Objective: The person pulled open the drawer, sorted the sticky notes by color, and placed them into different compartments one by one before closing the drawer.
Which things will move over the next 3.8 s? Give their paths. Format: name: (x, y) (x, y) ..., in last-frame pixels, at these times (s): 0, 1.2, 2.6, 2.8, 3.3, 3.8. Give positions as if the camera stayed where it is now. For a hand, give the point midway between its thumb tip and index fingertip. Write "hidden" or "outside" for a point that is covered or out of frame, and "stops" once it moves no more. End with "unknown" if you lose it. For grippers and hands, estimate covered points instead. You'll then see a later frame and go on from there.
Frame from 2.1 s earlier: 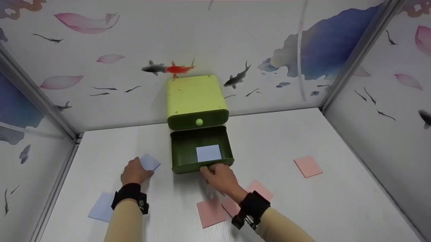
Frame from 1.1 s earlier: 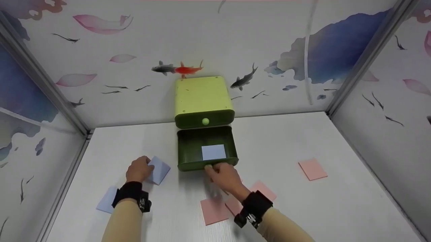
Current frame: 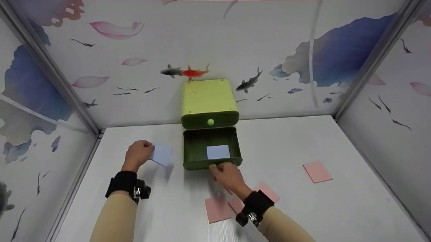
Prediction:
blue sticky note pad: (161, 154) (201, 144) (219, 153) stops
left hand: (157, 146) (196, 143) (209, 156) (207, 154) (180, 142) (138, 169)

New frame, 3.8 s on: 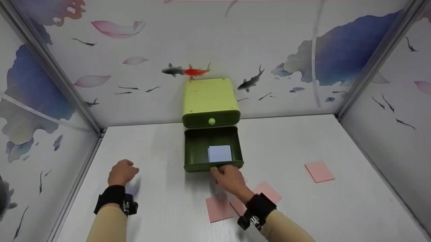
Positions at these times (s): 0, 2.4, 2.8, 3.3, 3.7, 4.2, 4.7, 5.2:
blue sticky note pad: (130, 190) (149, 177) (153, 168) (167, 152) (189, 145) (211, 147) (220, 152) (220, 153)
left hand: (139, 168) (144, 171) (149, 158) (163, 142) (185, 138) (201, 142) (208, 148) (209, 151)

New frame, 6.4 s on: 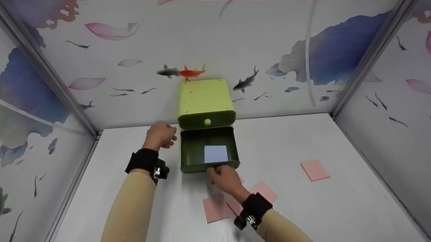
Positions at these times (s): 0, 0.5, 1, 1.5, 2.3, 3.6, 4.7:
dark green drawer with knob: (209, 151) (209, 151) (210, 151) (210, 149) (208, 142) (208, 134) (207, 134)
left hand: (179, 131) (184, 114) (186, 116) (187, 117) (187, 119) (186, 117) (187, 114)
right hand: (214, 176) (214, 176) (215, 176) (215, 171) (213, 158) (211, 141) (211, 140)

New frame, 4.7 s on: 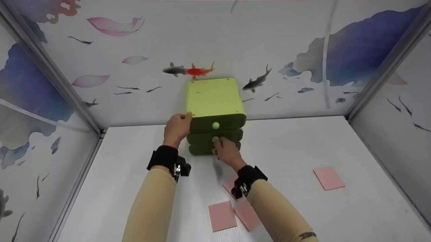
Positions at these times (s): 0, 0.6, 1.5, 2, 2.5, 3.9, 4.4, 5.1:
dark green drawer with knob: (207, 150) (207, 150) (207, 150) (213, 148) (213, 147) (214, 154) (214, 157) (215, 162)
left hand: (193, 117) (189, 119) (192, 136) (192, 134) stops
right hand: (218, 143) (219, 144) (223, 157) (218, 157) (218, 155) (220, 164) (221, 172) (222, 182)

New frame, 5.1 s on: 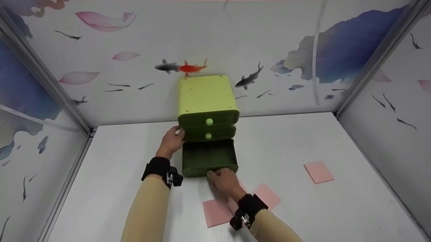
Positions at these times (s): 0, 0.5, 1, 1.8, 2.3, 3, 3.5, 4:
left hand: (186, 128) (186, 128) (186, 128) (186, 129) (179, 154) (185, 187) stops
right hand: (216, 178) (217, 182) (216, 187) (215, 188) (233, 191) (264, 192) (264, 193) (269, 187)

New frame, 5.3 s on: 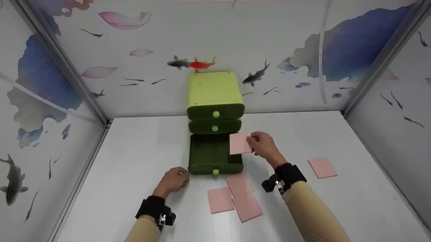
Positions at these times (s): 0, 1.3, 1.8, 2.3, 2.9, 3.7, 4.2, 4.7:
pink sticky note pad: (241, 143) (203, 158) stops
right hand: (250, 139) (214, 160) (217, 162) (221, 157) (239, 147) (295, 158) (317, 161) (318, 166)

